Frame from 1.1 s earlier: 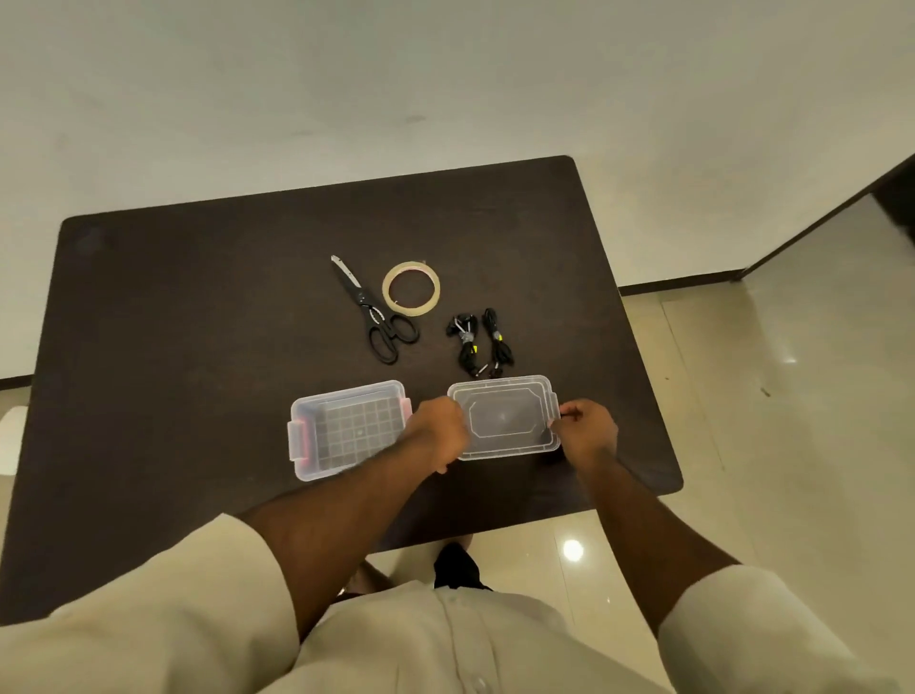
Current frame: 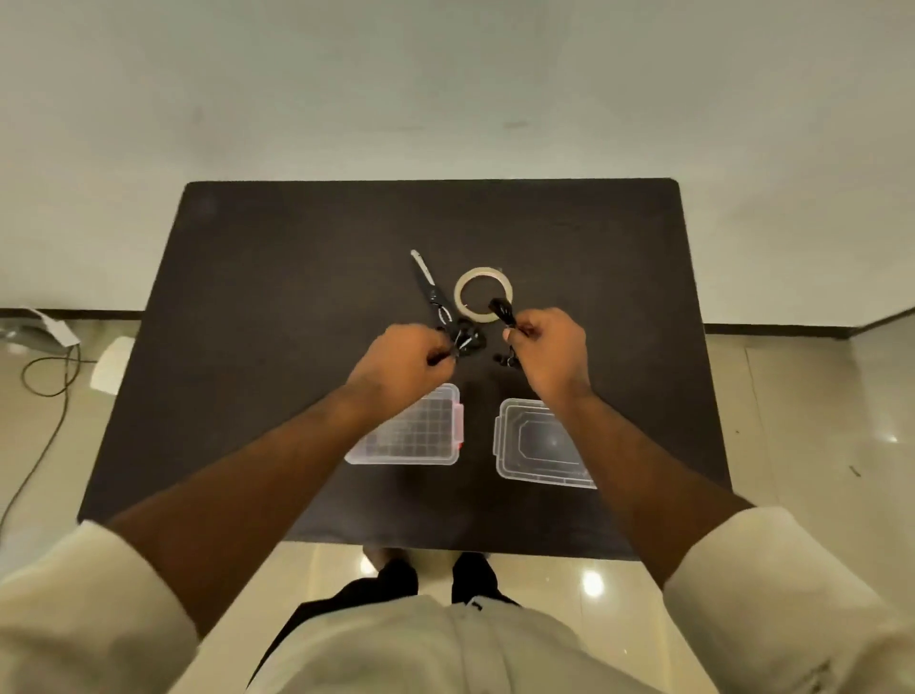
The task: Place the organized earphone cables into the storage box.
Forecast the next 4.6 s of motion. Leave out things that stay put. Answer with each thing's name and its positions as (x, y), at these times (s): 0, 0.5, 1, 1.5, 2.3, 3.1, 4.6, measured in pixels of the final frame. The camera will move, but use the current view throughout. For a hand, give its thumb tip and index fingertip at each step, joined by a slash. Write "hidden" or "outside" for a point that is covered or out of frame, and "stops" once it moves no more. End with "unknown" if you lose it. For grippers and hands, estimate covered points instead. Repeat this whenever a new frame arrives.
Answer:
clear plastic lid: (549, 444) (549, 444) (549, 444) (549, 444) (553, 443) (402, 415) (414, 416)
bundled black earphone cable: (460, 341) (425, 422) (412, 435) (412, 435) (412, 435) hidden hidden
bundled black earphone cable: (508, 329) (412, 376) (396, 410) (409, 409) (409, 409) hidden hidden
left hand: (449, 357)/(439, 373) (390, 424)/(401, 414) (347, 404)/(347, 423) (360, 380)/(368, 382) (550, 422)/(525, 408) (341, 417)/(339, 389) (349, 424)/(350, 442)
right hand: (508, 330)/(509, 337) (413, 380)/(419, 389) (408, 410)/(408, 402) (439, 402)/(437, 401) (611, 434)/(618, 437) (448, 412)/(456, 387) (463, 416)/(461, 423)

